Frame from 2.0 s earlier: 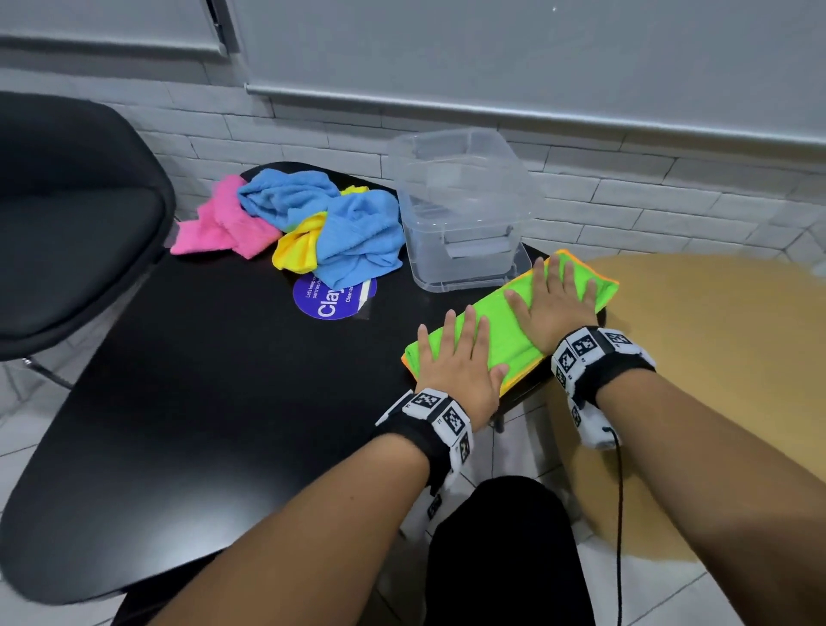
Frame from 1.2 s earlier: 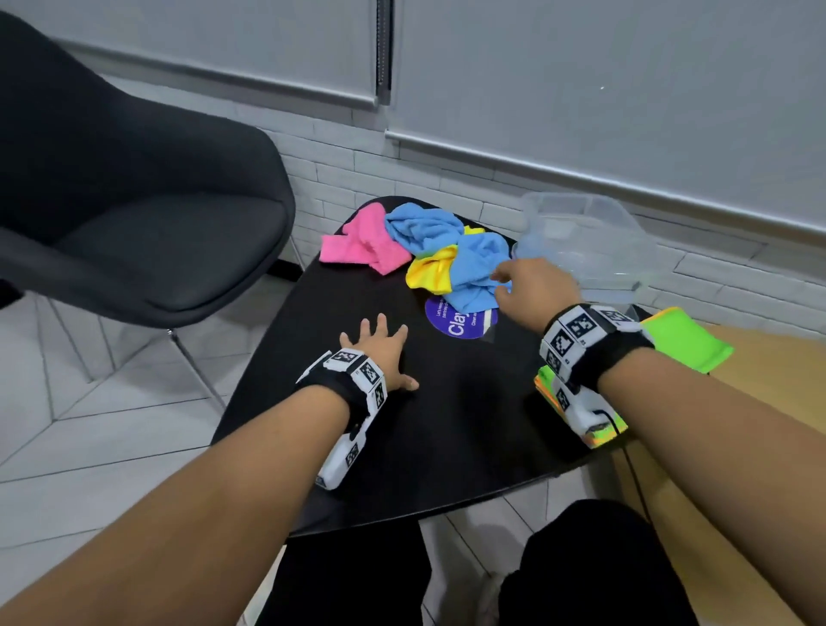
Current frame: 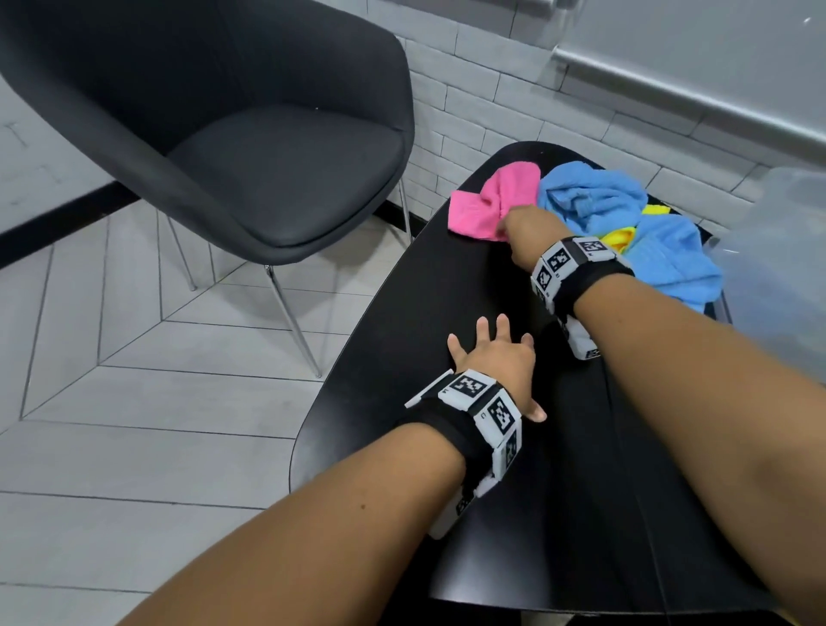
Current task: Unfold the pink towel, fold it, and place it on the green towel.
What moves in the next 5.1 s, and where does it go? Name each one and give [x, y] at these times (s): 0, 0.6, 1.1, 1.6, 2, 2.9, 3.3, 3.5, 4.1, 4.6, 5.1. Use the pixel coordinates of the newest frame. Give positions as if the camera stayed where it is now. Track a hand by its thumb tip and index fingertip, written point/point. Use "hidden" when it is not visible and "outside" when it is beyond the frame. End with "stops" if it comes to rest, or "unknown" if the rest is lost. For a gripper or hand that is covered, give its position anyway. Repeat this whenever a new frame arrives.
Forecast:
pink towel: [497, 203] [523, 340] [553, 500] [540, 488] [551, 505] [536, 443] [548, 473] [563, 468] [558, 486] [491, 455] [504, 459]
blue towel: [592, 198] [579, 251] [564, 347] [531, 316] [533, 312] [584, 241] [596, 241] stops
left hand: [535, 417]/[524, 334] [455, 354]/[462, 341] [507, 439]/[518, 411] [475, 397]/[470, 392] [509, 457]/[505, 424] [497, 379]/[493, 375] [512, 394]/[535, 372] [501, 448]/[515, 420] [444, 453]/[452, 420] [486, 537]/[451, 419] [480, 528]/[452, 399]
right hand: [520, 246]/[504, 235] [583, 385]/[553, 386] [644, 519]/[611, 531] [551, 375]/[537, 307] [582, 306]/[563, 314] [636, 271]/[614, 260] [568, 438]/[565, 409] [662, 441]/[647, 435] [767, 582]/[691, 559] [511, 502]/[534, 473] [621, 408]/[647, 437]

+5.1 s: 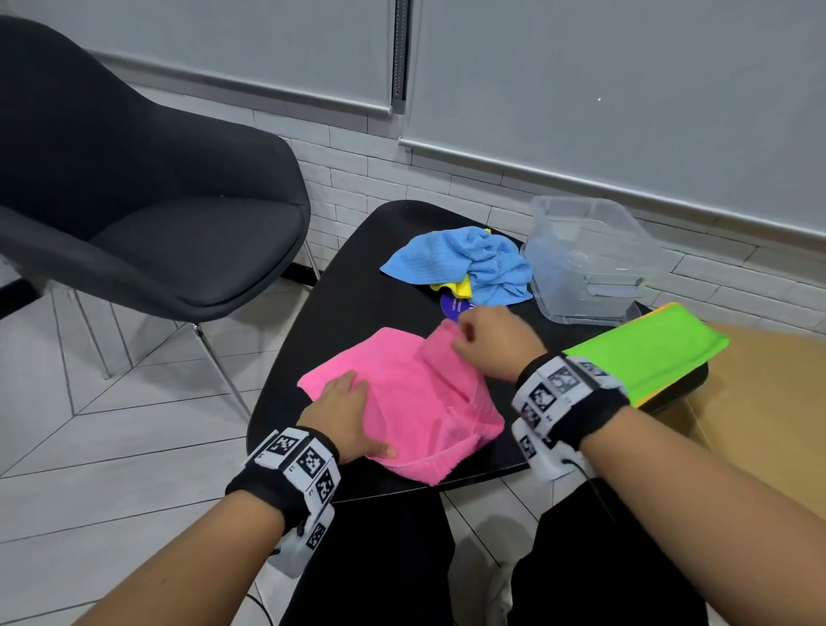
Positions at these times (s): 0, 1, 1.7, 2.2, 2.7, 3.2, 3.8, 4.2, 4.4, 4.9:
pink towel: [405, 401] [421, 370] [410, 380] [425, 394] [417, 392] [403, 404] [400, 401] [415, 395] [420, 405] [423, 391]
left hand: [396, 449]/[364, 373] [428, 383]/[419, 379] [364, 468]/[365, 465] [417, 381]/[414, 353] [407, 415]/[401, 342] [387, 415]/[372, 345] [387, 417]/[372, 345] [387, 417]/[374, 344] [388, 416]/[373, 343] [404, 401]/[377, 333]
right hand: [458, 338]/[473, 349] [467, 378]/[448, 369] [461, 382]/[440, 368] [507, 332]/[493, 329] [490, 379]/[487, 372] [485, 326]/[477, 324] [445, 327]/[441, 320] [441, 287]/[455, 288] [446, 298]/[445, 284] [430, 396]/[446, 332]

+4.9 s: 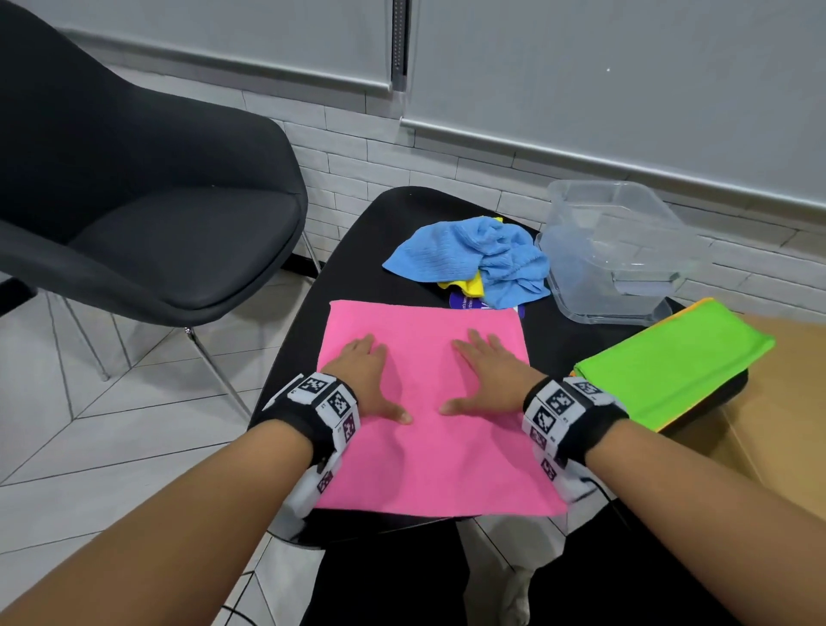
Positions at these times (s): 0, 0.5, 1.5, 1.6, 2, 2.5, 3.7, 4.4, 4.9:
pink towel: [432, 404] [436, 389] [448, 428] [448, 418] [441, 393] [439, 392] [442, 391] [441, 388] [447, 426]
left hand: [411, 417]/[380, 339] [381, 418]/[367, 353] [327, 478]/[320, 485] [328, 440]/[320, 446] [335, 384]/[326, 400] [330, 397]/[323, 376] [350, 354]/[341, 348] [348, 326]/[346, 328] [334, 404]/[332, 410]
right hand: [440, 411]/[456, 337] [469, 417]/[473, 353] [568, 455]/[562, 452] [568, 427]/[564, 427] [552, 383]/[535, 372] [542, 392]/[527, 367] [524, 337]/[525, 316] [517, 325]/[512, 325] [556, 394]/[552, 402]

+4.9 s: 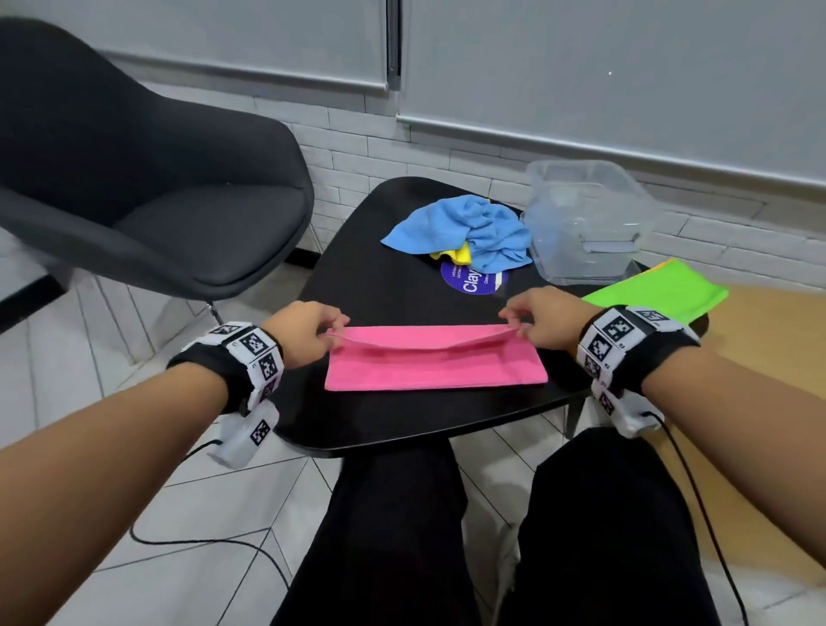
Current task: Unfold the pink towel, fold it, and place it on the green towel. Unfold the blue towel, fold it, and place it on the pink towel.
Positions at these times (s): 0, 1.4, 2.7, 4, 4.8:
pink towel: [434, 358] [428, 358] [636, 295] [645, 305] [639, 293]
left hand: [339, 342]/[337, 344] [345, 341]/[350, 316] [553, 301]/[554, 295] [626, 341]/[595, 302] [413, 311]/[396, 268]
right hand: [528, 330]/[523, 334] [506, 347]/[496, 313] [742, 254]/[711, 253] [608, 290]/[646, 271] [604, 211]/[594, 217]

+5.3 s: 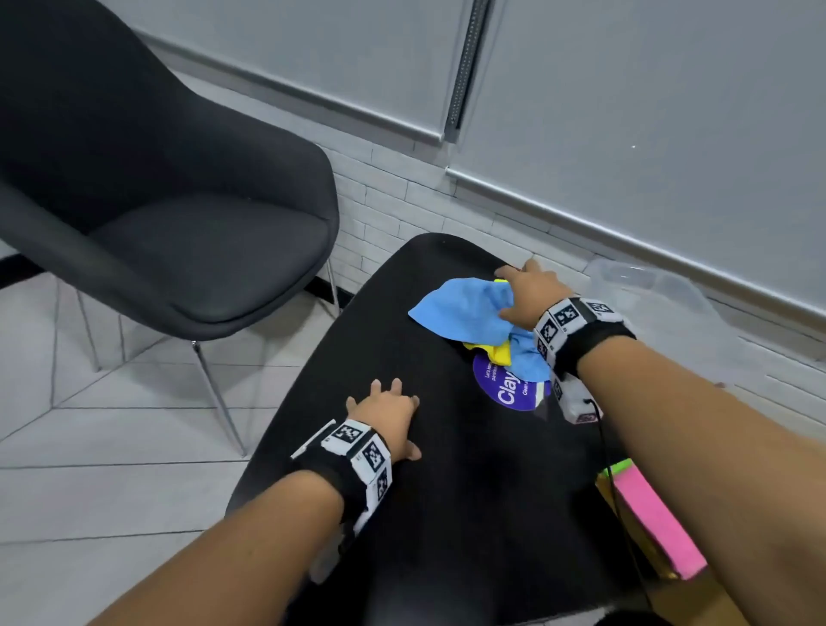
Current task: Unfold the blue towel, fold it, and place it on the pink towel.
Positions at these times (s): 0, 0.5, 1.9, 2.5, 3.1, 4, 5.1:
blue towel: [470, 310] [474, 305] [422, 479] [396, 453] [431, 455] [422, 463] [431, 453]
left hand: [415, 454]/[415, 397] [409, 454]/[408, 401] [364, 459]/[378, 469] [375, 483]/[373, 441] [389, 486]/[388, 462] [396, 533]/[418, 523] [399, 559]/[424, 546]
right hand: [505, 310]/[497, 272] [501, 300]/[498, 299] [489, 457]/[471, 456] [471, 477]/[451, 474] [567, 534]/[536, 537] [478, 408]/[470, 410] [523, 541]/[517, 438]

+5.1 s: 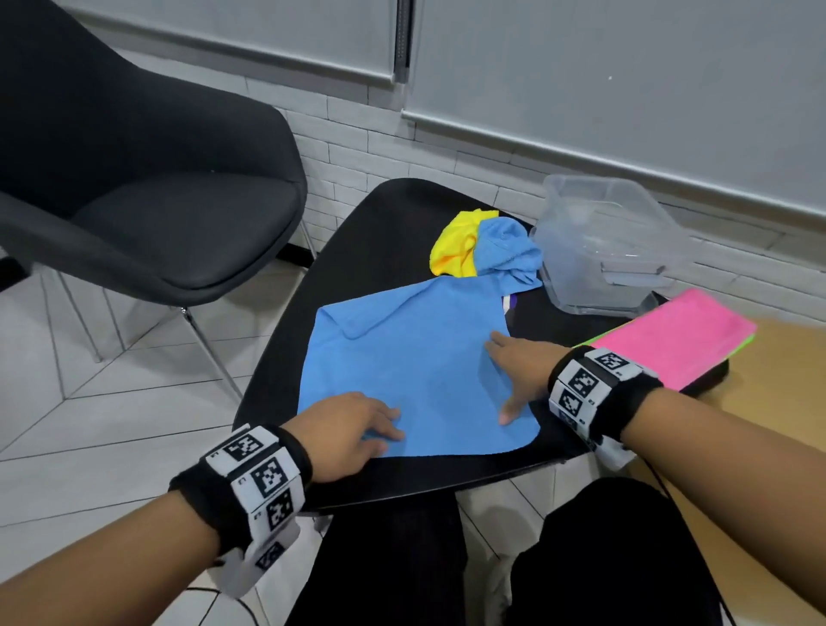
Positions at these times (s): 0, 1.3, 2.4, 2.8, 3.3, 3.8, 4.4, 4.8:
blue towel: [416, 368] [410, 378] [424, 395] [430, 399] [427, 370] [423, 362] stops
left hand: [389, 440]/[411, 431] [338, 267]/[335, 277] [320, 519]/[328, 462] [310, 484]/[304, 489] [312, 373]/[316, 360] [314, 365]/[319, 345] [323, 355]/[325, 335] [387, 375]/[378, 340]
right hand: [500, 421]/[490, 343] [473, 428]/[470, 370] [542, 469]/[507, 417] [557, 464]/[565, 475] [542, 375]/[536, 371] [530, 360]/[522, 349] [530, 362]/[520, 351] [443, 378]/[449, 334]

